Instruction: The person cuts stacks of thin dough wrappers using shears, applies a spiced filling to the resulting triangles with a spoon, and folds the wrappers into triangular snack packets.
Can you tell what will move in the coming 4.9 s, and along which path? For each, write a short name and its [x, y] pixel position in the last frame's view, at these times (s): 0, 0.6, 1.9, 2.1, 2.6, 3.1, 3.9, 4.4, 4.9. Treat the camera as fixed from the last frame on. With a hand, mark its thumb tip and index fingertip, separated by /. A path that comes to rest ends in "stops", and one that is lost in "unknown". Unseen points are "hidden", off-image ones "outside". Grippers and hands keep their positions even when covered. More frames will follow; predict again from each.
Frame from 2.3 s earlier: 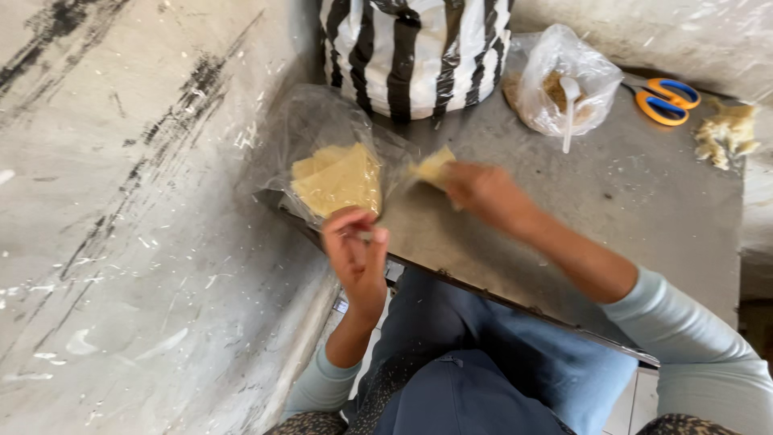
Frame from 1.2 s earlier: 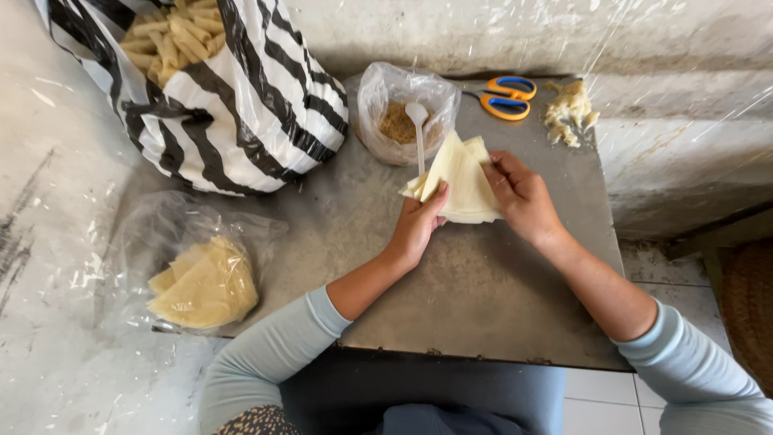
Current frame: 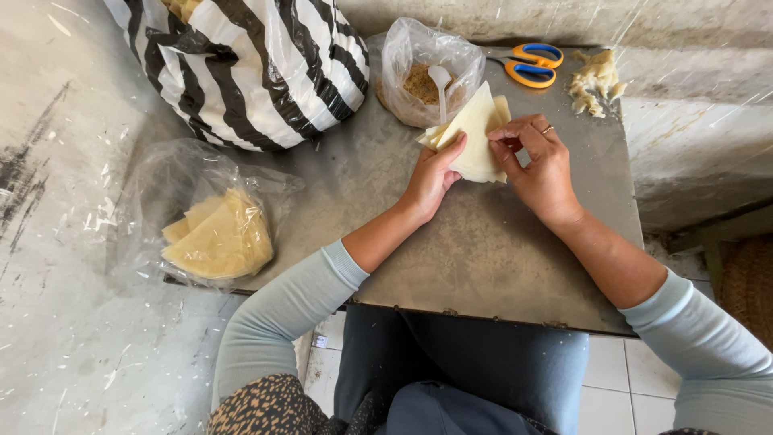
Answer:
stack of triangular dough wrappers: [473, 139] [473, 145] [483, 145] [481, 140] [467, 145] [475, 159] [479, 160] [461, 166] [473, 158]
single triangular dough wrapper: hidden hidden [489, 123] [483, 117] [542, 101] [573, 88] [558, 90] [536, 136] [561, 105]
left hand: [459, 137]/[469, 128] [465, 139]/[475, 134] [485, 168]/[490, 151] [486, 167]/[492, 149] [457, 143]/[464, 140] [482, 157]/[479, 142] [490, 161]/[484, 136] [482, 158]/[474, 137] [472, 147]/[471, 130]
right hand: [494, 144]/[495, 134] [498, 150]/[498, 141] [515, 137]/[521, 135] [491, 159]/[513, 131] [534, 142]/[530, 116] [614, 95]/[518, 106] [523, 146]/[521, 124] [523, 143]/[524, 141] [528, 150]/[536, 136]

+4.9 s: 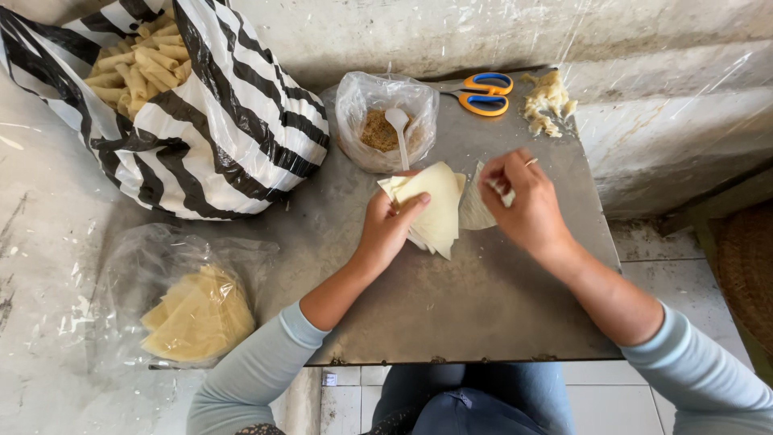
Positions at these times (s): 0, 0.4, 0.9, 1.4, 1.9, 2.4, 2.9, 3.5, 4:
stack of triangular dough wrappers: [430, 205] [436, 212] [429, 206] [385, 181] [397, 190] [403, 196] [403, 200] [415, 204] [434, 209]
single triangular dough wrapper: hidden hidden [449, 203] [460, 249] [485, 210] [465, 208] [487, 208] [486, 209] [484, 192]
left hand: [426, 197]/[425, 178] [412, 203]/[439, 185] [448, 228]/[437, 177] [355, 172]/[364, 163] [372, 173]/[381, 165] [379, 176]/[386, 168] [380, 180]/[388, 172] [393, 185]/[402, 179] [404, 201]/[438, 178]
right hand: [480, 193]/[484, 178] [461, 201]/[454, 198] [465, 205]/[450, 200] [476, 230]/[470, 226] [511, 198]/[511, 182] [502, 212]/[499, 203] [508, 201]/[500, 192] [512, 195]/[509, 179] [472, 202]/[456, 204]

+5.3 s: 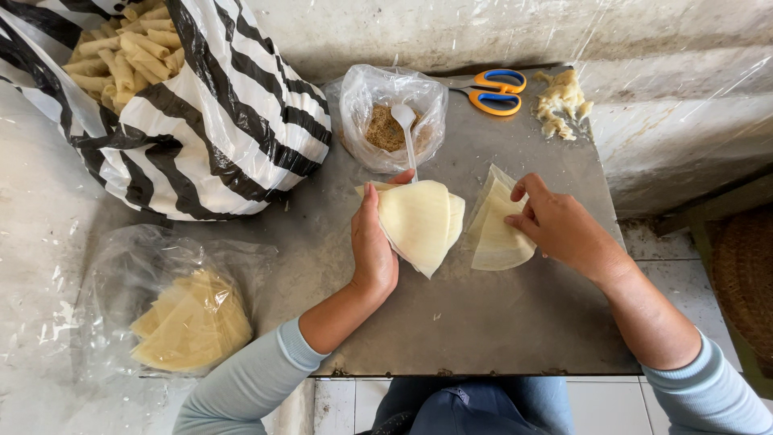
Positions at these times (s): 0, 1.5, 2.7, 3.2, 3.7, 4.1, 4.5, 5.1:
stack of triangular dough wrappers: [419, 222] [444, 216] [415, 210] [420, 215] [436, 225] [452, 240] [447, 241] [425, 212]
single triangular dough wrapper: [501, 239] [502, 222] stops
single triangular dough wrapper: hidden [462, 214] [503, 240] [504, 254] [487, 268] stops
single triangular dough wrapper: hidden hidden hidden hidden hidden hidden [461, 245] [509, 280]
left hand: [366, 186]/[407, 174] [440, 240]/[451, 187] [390, 202]/[403, 196] [395, 204]/[405, 194] [416, 213]/[439, 208] [431, 251]/[455, 202] [458, 274]/[459, 203] [401, 202]/[419, 196]
right hand: [507, 216]/[519, 201] [476, 223]/[460, 220] [515, 238]/[523, 218] [524, 246]/[532, 227] [481, 243]/[466, 227] [480, 234]/[460, 226] [483, 230]/[465, 224] [510, 254]/[523, 235]

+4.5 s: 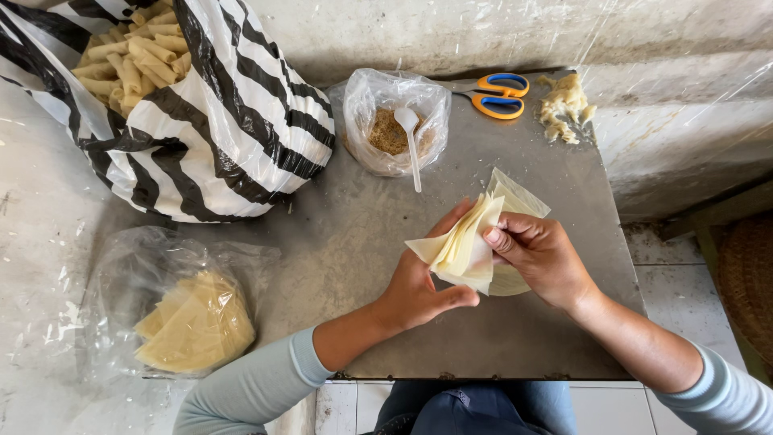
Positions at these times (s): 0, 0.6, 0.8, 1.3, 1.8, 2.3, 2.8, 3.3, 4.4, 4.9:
stack of triangular dough wrappers: [457, 245] [434, 217] [435, 219] [458, 228] [472, 245] [459, 239] [434, 221] [438, 225] [441, 244] [426, 229]
single triangular dough wrapper: [481, 248] [521, 282] [524, 276] [530, 269] stops
single triangular dough wrapper: hidden hidden hidden hidden hidden [485, 272] [527, 305] [529, 303] [537, 300] [537, 300]
left hand: [468, 277]/[469, 208] [410, 206]/[428, 200] [412, 206]/[428, 202] [425, 211]/[451, 206] [458, 247]/[489, 207] [451, 237]/[467, 207] [411, 208]/[423, 196] [416, 209]/[430, 200] [444, 220]/[431, 181] [504, 303]/[518, 279]
right hand: [491, 236]/[472, 229] [517, 260]/[530, 242] [523, 257]/[542, 242] [508, 253]/[506, 240] [500, 245]/[477, 241] [494, 280]/[491, 285] [540, 284]/[542, 261] [542, 284]/[550, 260] [602, 121]/[573, 111] [581, 220]/[553, 231]

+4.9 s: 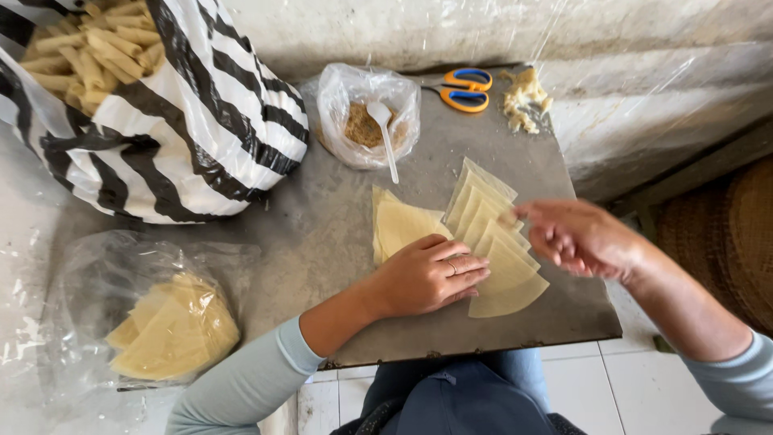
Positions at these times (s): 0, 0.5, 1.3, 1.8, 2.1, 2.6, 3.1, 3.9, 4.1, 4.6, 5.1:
left hand: [472, 296]/[484, 271] [470, 312]/[477, 281] [467, 315]/[476, 283] [465, 320]/[477, 286] [469, 322]/[478, 287] [468, 281]/[460, 229] [465, 276]/[460, 229] stops
right hand: [538, 212]/[515, 224] [538, 268]/[495, 248] [551, 234]/[489, 255] [519, 190]/[468, 218] [517, 166]/[463, 195] [523, 153]/[457, 173] [591, 107]/[535, 97] [550, 189]/[501, 185] [530, 220]/[471, 211] [522, 201]/[472, 211] [517, 153]/[458, 159]

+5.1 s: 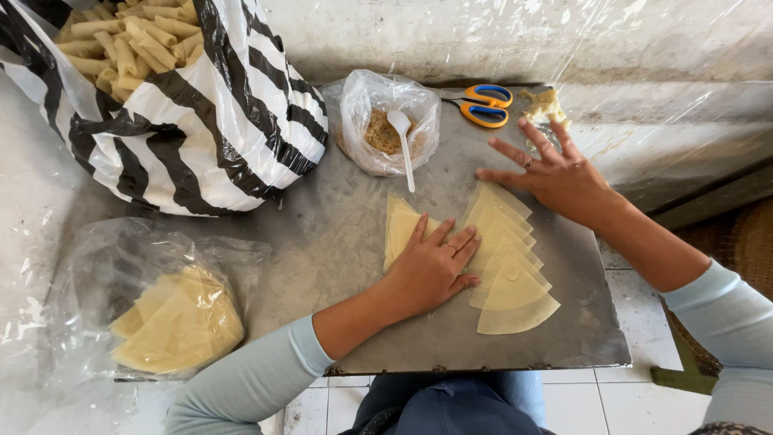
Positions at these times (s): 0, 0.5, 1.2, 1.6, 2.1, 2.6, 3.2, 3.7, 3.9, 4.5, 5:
left hand: [477, 283]/[476, 237] [477, 279]/[475, 235] [477, 278]/[475, 234] [480, 280]/[473, 232] [484, 281]/[476, 232] [487, 278]/[477, 229] [492, 293]/[474, 228] stops
right hand: [535, 169]/[478, 172] [542, 208]/[486, 206] [537, 189]/[480, 213] [546, 197]/[484, 207] [564, 238]/[505, 225] [566, 250]/[517, 231] [584, 258]/[518, 243] [546, 229]/[486, 237] [536, 195]/[481, 202] [536, 249]/[514, 210] [522, 343]/[519, 275]

